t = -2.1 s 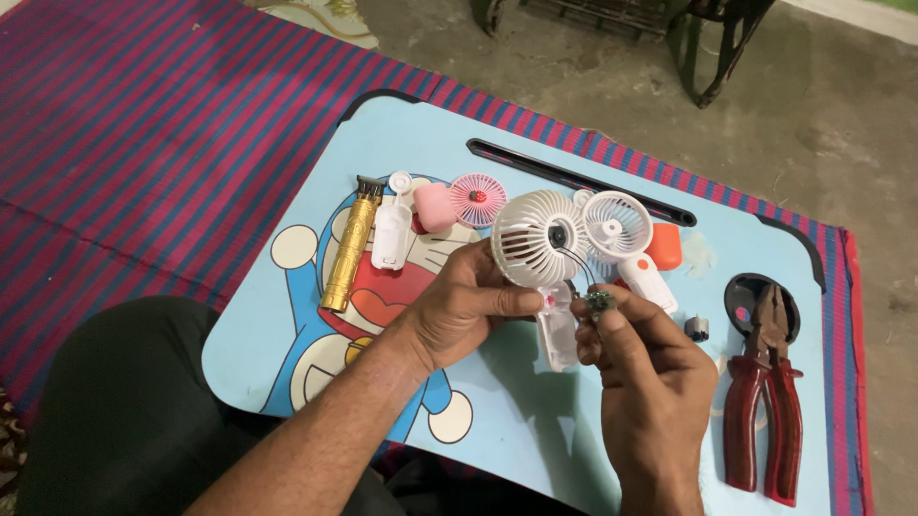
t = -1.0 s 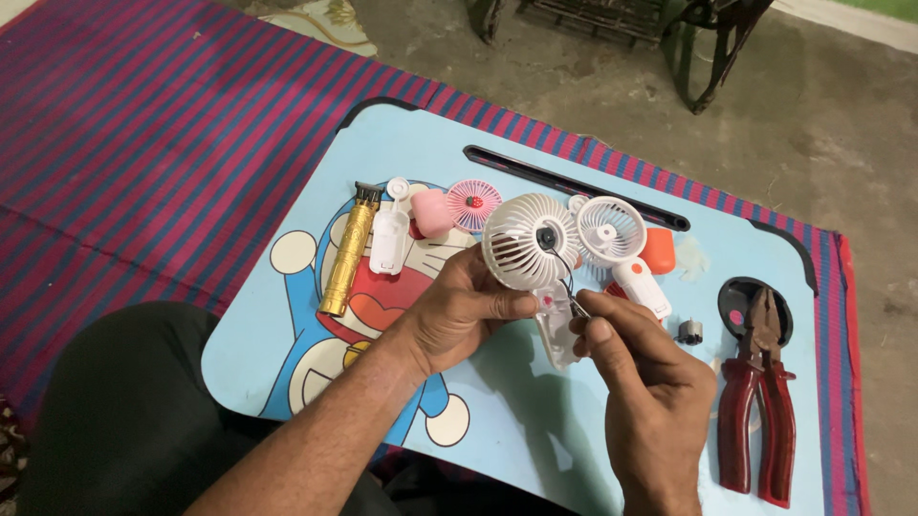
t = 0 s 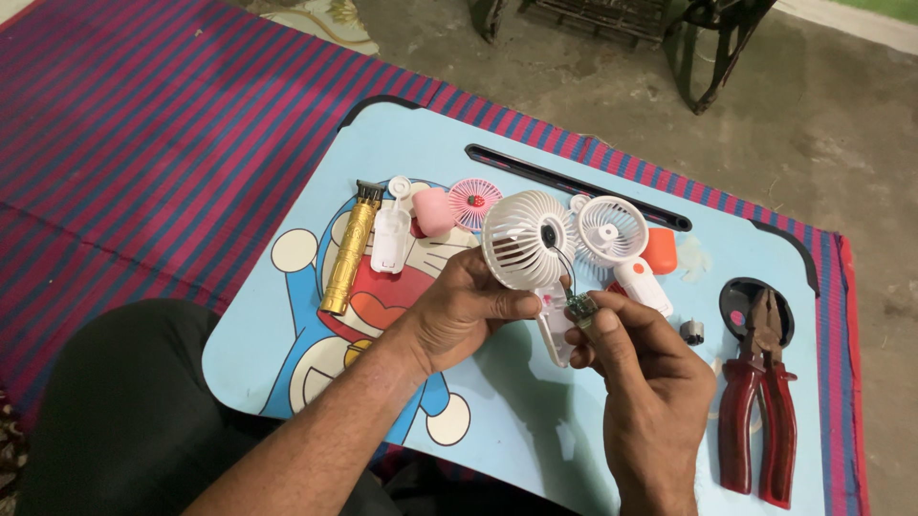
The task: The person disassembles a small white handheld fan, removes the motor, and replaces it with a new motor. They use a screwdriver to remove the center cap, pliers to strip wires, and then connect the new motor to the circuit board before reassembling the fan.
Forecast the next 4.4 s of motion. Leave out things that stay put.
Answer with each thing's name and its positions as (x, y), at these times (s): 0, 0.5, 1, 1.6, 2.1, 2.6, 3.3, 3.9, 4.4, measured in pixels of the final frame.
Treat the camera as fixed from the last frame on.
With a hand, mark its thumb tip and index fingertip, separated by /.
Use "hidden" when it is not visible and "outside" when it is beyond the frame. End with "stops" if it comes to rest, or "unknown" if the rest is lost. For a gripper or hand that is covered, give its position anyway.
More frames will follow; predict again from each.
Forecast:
right hand: (603, 321)/(594, 298) (592, 332)/(584, 307) (583, 331)/(578, 314) (588, 336)/(585, 313) (590, 334)/(588, 312) (592, 336)/(589, 312) (591, 330)/(588, 310) (591, 324)/(595, 294) (577, 326)/(596, 308)

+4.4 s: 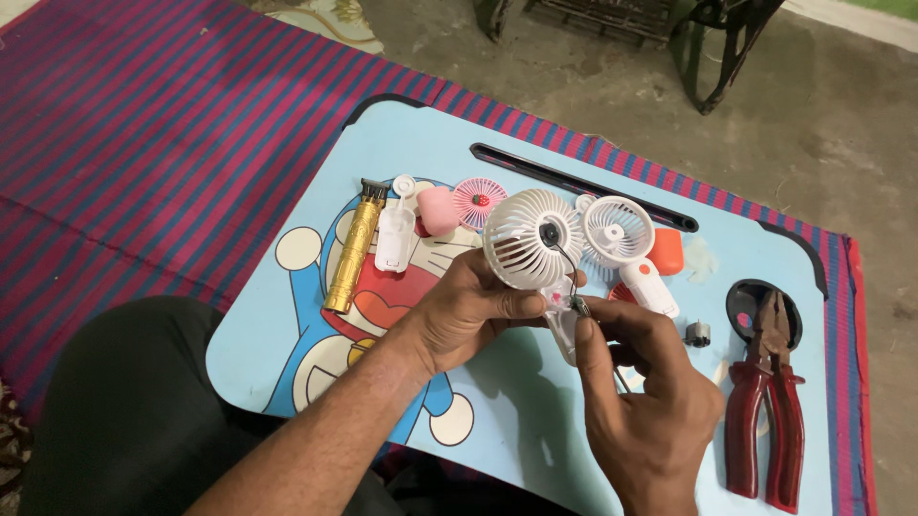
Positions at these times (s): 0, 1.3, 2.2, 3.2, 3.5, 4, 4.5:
small green circuit board: (581, 307) (564, 317) (577, 307) (572, 304) (571, 304) (562, 310) (561, 310)
left hand: (537, 304)/(556, 267) (544, 320)/(566, 266) (545, 319)/(560, 281) (548, 318)/(563, 268) (548, 318)/(563, 269) (543, 315)/(559, 246) (544, 312)/(567, 252)
right hand: (582, 327)/(602, 309) (568, 332)/(587, 319) (584, 329)/(593, 309) (580, 328)/(587, 311) (577, 330)/(585, 310) (570, 328)/(581, 306) (567, 328)/(581, 304)

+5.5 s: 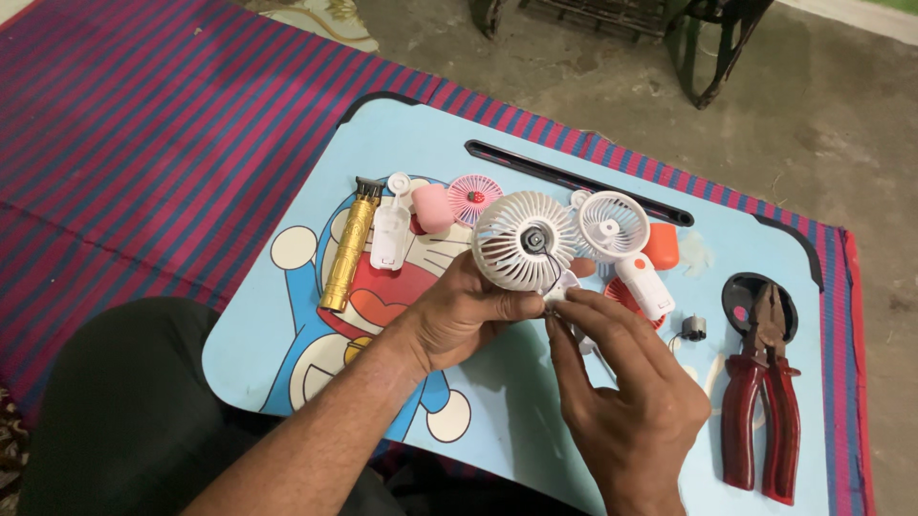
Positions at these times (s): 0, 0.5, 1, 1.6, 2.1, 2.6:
left hand: (537, 303)/(559, 249) (537, 308)/(567, 259) (533, 309)/(562, 251) (532, 308)/(562, 259) (537, 309)/(551, 270) (538, 313)/(551, 270)

